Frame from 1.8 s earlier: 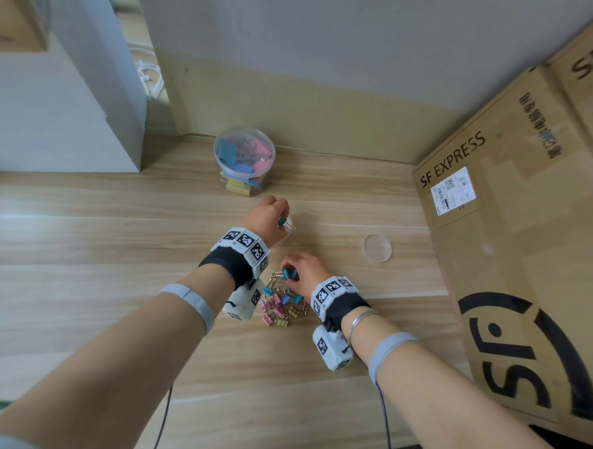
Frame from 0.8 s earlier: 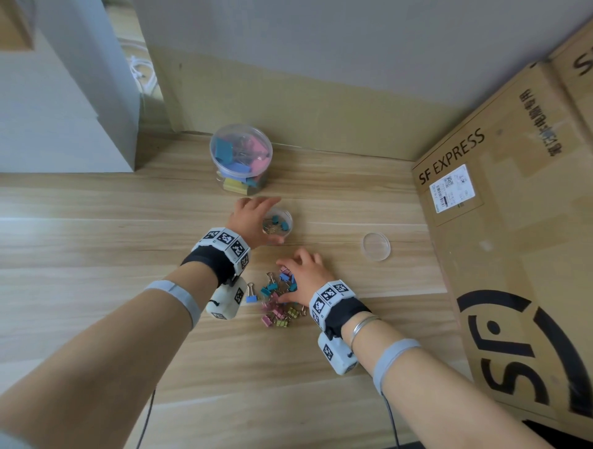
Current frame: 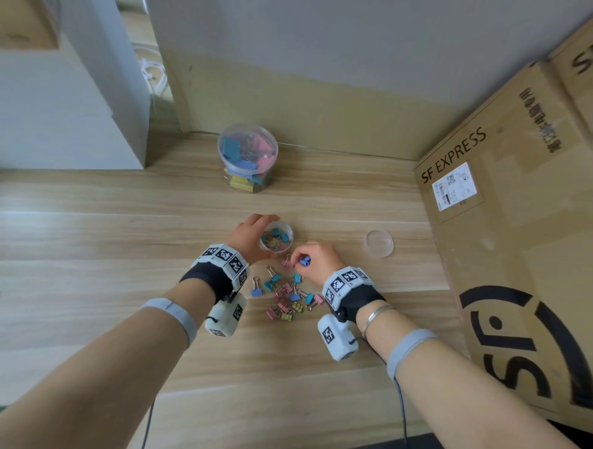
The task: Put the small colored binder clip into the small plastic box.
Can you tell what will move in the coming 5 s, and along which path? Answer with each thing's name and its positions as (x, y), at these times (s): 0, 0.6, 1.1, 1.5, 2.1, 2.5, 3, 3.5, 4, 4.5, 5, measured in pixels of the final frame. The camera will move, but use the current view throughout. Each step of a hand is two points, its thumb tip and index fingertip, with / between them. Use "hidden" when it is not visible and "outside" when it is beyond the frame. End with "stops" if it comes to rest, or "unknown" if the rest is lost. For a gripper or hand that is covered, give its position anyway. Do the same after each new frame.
small clear plastic box: (276, 237) (273, 238) (273, 238) (272, 239) (273, 239) (272, 239) (260, 250) (266, 254) stops
small teal binder clip: (297, 279) (297, 279) (297, 279) (297, 279) (289, 292) (289, 284) (272, 248) hidden hidden hidden hidden
left hand: (279, 257)/(275, 218) (275, 257)/(271, 219) (270, 257)/(270, 219) (270, 258)/(270, 218) (269, 258)/(269, 219) (269, 258)/(269, 218) (266, 267)/(260, 229) (259, 278)/(242, 252) (274, 316)/(264, 280) (262, 294)/(260, 282) (274, 259)/(274, 242)
right hand: (298, 264)/(292, 266) (298, 256)/(297, 250) (288, 309)/(273, 283) (291, 293)/(280, 277) (292, 293)/(284, 280) (296, 272)/(291, 272) (272, 245)/(261, 238) (286, 282)/(285, 274) (275, 326)/(269, 285) (284, 301)/(280, 281) (281, 304)/(278, 273)

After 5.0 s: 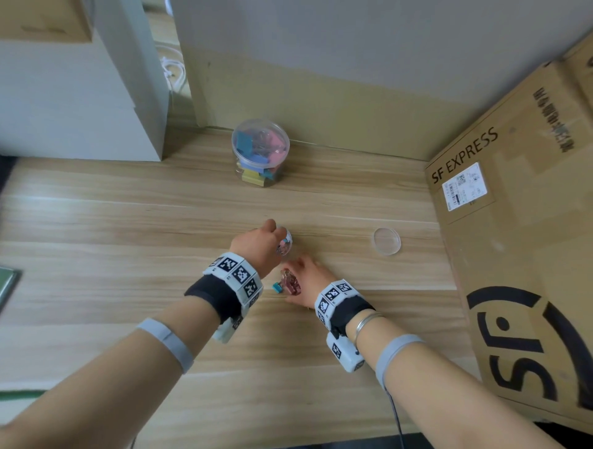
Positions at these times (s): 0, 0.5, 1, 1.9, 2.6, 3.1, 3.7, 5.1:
small clear plastic box: (283, 243) (283, 243) (283, 243) (283, 243) (283, 243) (283, 243) hidden (267, 239)
bunch of mostly pink small binder clips: (291, 283) (304, 278) (307, 246) (276, 241) hidden hidden hidden hidden
bunch of yellow and blue small binder clips: (317, 303) (317, 303) (317, 303) (324, 297) (322, 288) (325, 283) (319, 276) (302, 273)
left hand: (282, 250)/(282, 234) (277, 294)/(294, 271) (283, 271)/(288, 261) (302, 275)/(315, 259) (300, 280)/(306, 264) (293, 275)/(303, 257) (281, 237)/(286, 230) (266, 261)/(259, 223)
right hand: (287, 296)/(285, 265) (305, 281)/(299, 276) (300, 250)/(296, 250) (320, 318)/(317, 274) (321, 296)/(317, 286) (325, 293)/(317, 281) (318, 284)/(314, 275) (308, 280)/(301, 266)

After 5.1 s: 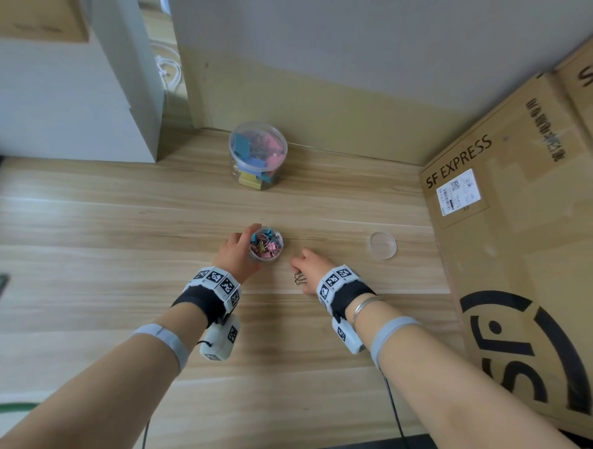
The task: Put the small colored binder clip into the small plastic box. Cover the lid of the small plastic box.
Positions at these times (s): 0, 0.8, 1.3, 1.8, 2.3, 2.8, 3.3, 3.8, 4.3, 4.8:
small clear plastic box: (266, 244) (266, 244) (266, 244) (269, 247) (282, 246) (292, 246) (293, 251) (302, 234) (321, 174) (316, 167)
small round clear lid: (382, 245) (382, 245) (382, 245) (382, 245) (353, 247) (321, 249) (293, 249) (299, 232) (319, 173) (312, 166)
bunch of yellow and blue small binder clips: (299, 278) (295, 274) (298, 277) (288, 239) hidden hidden hidden hidden hidden hidden
left hand: (264, 265)/(257, 227) (262, 265)/(256, 228) (262, 266)/(257, 228) (269, 269)/(262, 229) (279, 271)/(273, 228) (289, 270)/(280, 230) (295, 270)/(283, 237) (302, 256)/(291, 222) (316, 194)/(309, 171) (301, 184)/(299, 170)
right hand: (305, 285)/(298, 270) (298, 273)/(294, 270) (302, 281)/(296, 272) (285, 247)/(283, 234) (361, 251)/(356, 225) (320, 267)/(313, 227) (296, 265)/(281, 233) (291, 247)/(306, 219) (313, 189)/(321, 167) (306, 179)/(314, 165)

